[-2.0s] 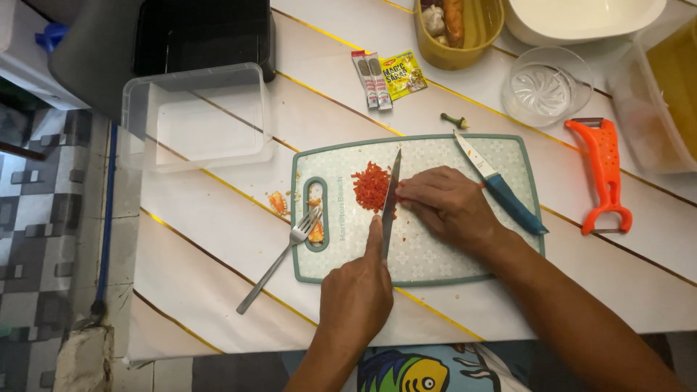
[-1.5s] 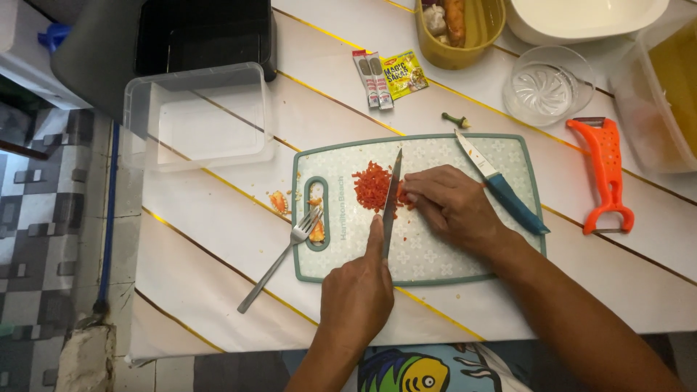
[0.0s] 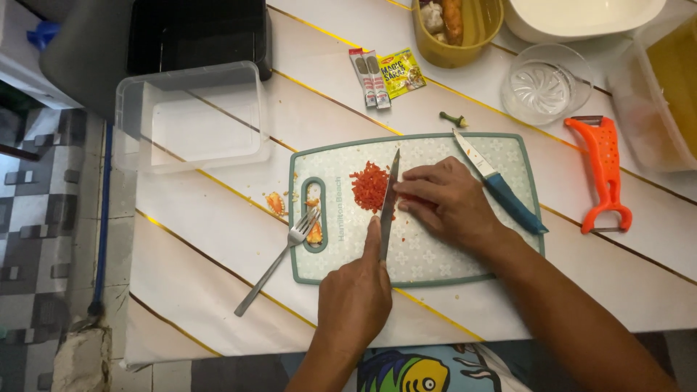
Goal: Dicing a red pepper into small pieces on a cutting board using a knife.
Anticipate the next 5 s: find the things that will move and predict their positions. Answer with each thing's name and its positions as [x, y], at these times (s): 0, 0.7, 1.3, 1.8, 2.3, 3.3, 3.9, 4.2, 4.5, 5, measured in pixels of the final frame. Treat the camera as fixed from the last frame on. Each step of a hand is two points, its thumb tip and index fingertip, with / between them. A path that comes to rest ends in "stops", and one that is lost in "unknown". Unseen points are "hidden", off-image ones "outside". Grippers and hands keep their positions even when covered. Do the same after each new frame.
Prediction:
right hand: [397, 202]/[396, 188] [412, 193]/[402, 190] [416, 191]/[408, 175] [403, 203]/[405, 177] [405, 202]/[399, 186] [401, 197]/[404, 194] [401, 195]/[404, 196] [401, 194]/[401, 195] [403, 195]/[404, 198] [401, 192]/[407, 196]

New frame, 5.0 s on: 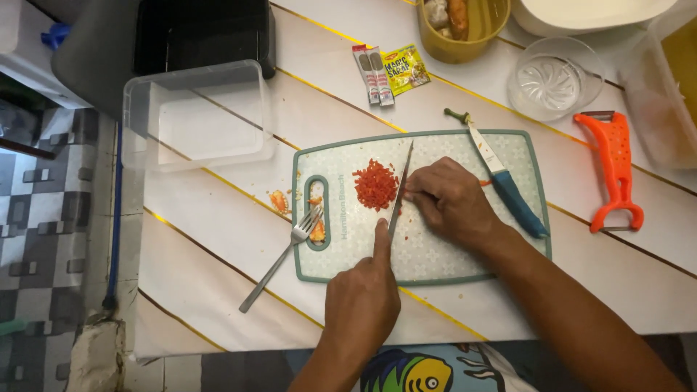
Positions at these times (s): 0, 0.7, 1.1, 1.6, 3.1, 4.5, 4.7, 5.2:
left hand: [379, 275]/[381, 221] [378, 275]/[381, 218] [386, 253]/[377, 209] [385, 270]/[384, 218] [388, 263]/[386, 221] [380, 265]/[385, 219] [388, 266]/[389, 222] [389, 261]/[385, 221]
right hand: [404, 190]/[410, 194] [404, 194]/[407, 192] [411, 192]/[409, 193] [414, 190]/[416, 194] [415, 194]/[415, 193] [423, 194]/[424, 199] [423, 191]/[421, 195] [422, 192]/[418, 195]

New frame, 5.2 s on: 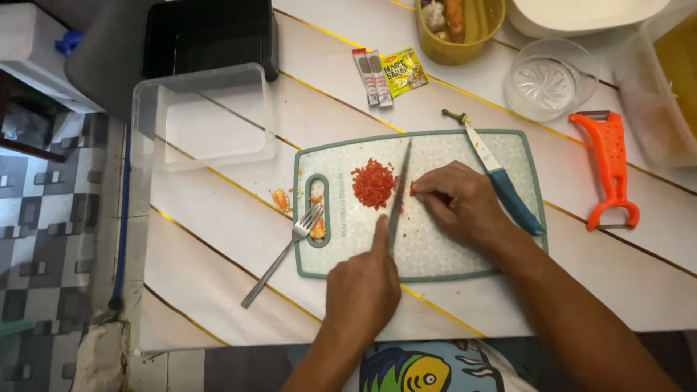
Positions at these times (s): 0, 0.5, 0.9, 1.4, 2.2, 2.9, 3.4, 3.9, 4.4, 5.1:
red pepper strips: [417, 191] [422, 192] [422, 192] [421, 193] [420, 193] [433, 191] [421, 186] [421, 187] [427, 190] [414, 189]
right hand: [418, 190]/[414, 193] [426, 192]/[421, 193] [424, 190]/[420, 194] [424, 192]/[420, 194] [431, 190]/[423, 195] [425, 226]/[427, 174] [426, 197]/[419, 182] [412, 200]/[414, 176] [439, 209]/[443, 167] [404, 202]/[404, 177]

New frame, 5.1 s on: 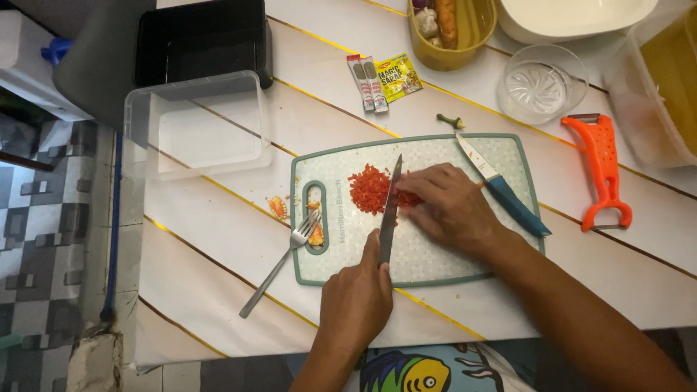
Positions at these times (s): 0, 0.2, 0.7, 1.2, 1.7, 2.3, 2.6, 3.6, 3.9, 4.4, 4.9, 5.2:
left hand: [384, 269]/[375, 233] [384, 269]/[375, 233] [385, 270]/[376, 234] [386, 269]/[377, 233] [387, 268]/[378, 233] [386, 268]/[378, 230] [387, 264]/[377, 225] [381, 267]/[377, 228] [381, 271]/[373, 226] [378, 286]/[379, 230] [382, 274]/[377, 228] [383, 280]/[381, 228]
right hand: [398, 210]/[398, 185] [407, 200]/[404, 191] [402, 200]/[399, 187] [400, 210]/[404, 193] [403, 205]/[407, 187] [404, 197]/[403, 191] [400, 201]/[398, 190] [400, 198]/[401, 190] [402, 198]/[403, 192] [402, 197]/[406, 196] stops

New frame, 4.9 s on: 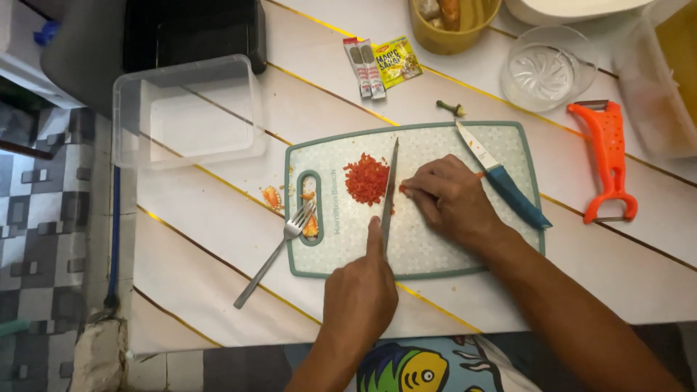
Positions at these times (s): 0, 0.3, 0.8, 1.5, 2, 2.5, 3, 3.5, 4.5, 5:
red pepper strips: [407, 189] [408, 192] [411, 189] [414, 191] [416, 192] [416, 192] [433, 193] [420, 187] [414, 189] [412, 189]
right hand: [404, 189]/[402, 186] [405, 189]/[405, 191] [408, 188]/[408, 188] [410, 187]/[413, 189] [409, 192]/[413, 192] [409, 192]/[409, 191] [435, 208]/[435, 174] [419, 212]/[424, 169] [408, 191]/[408, 191] [412, 191]/[410, 190]

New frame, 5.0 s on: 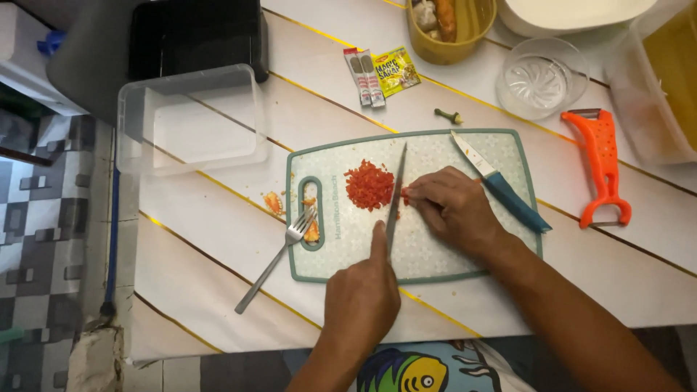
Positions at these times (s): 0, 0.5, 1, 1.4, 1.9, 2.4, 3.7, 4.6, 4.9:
steel kitchen knife: [393, 208] [391, 206] [400, 215] [390, 208] [402, 216] [394, 206] [407, 212] [389, 204] [388, 205]
left hand: [383, 268]/[379, 224] [380, 265]/[376, 221] [378, 284]/[383, 228] [379, 264]/[375, 224] [387, 276]/[387, 231] [383, 261]/[380, 223] [393, 269]/[390, 229] [381, 257]/[374, 223] [380, 257]/[374, 222]
right hand: [409, 198]/[407, 197] [407, 196]/[410, 198] [411, 197]/[409, 198] [409, 196]/[409, 197] [413, 198]/[412, 195] [417, 200]/[413, 197] [421, 197]/[422, 200] [408, 198]/[401, 187] [431, 221]/[437, 183]

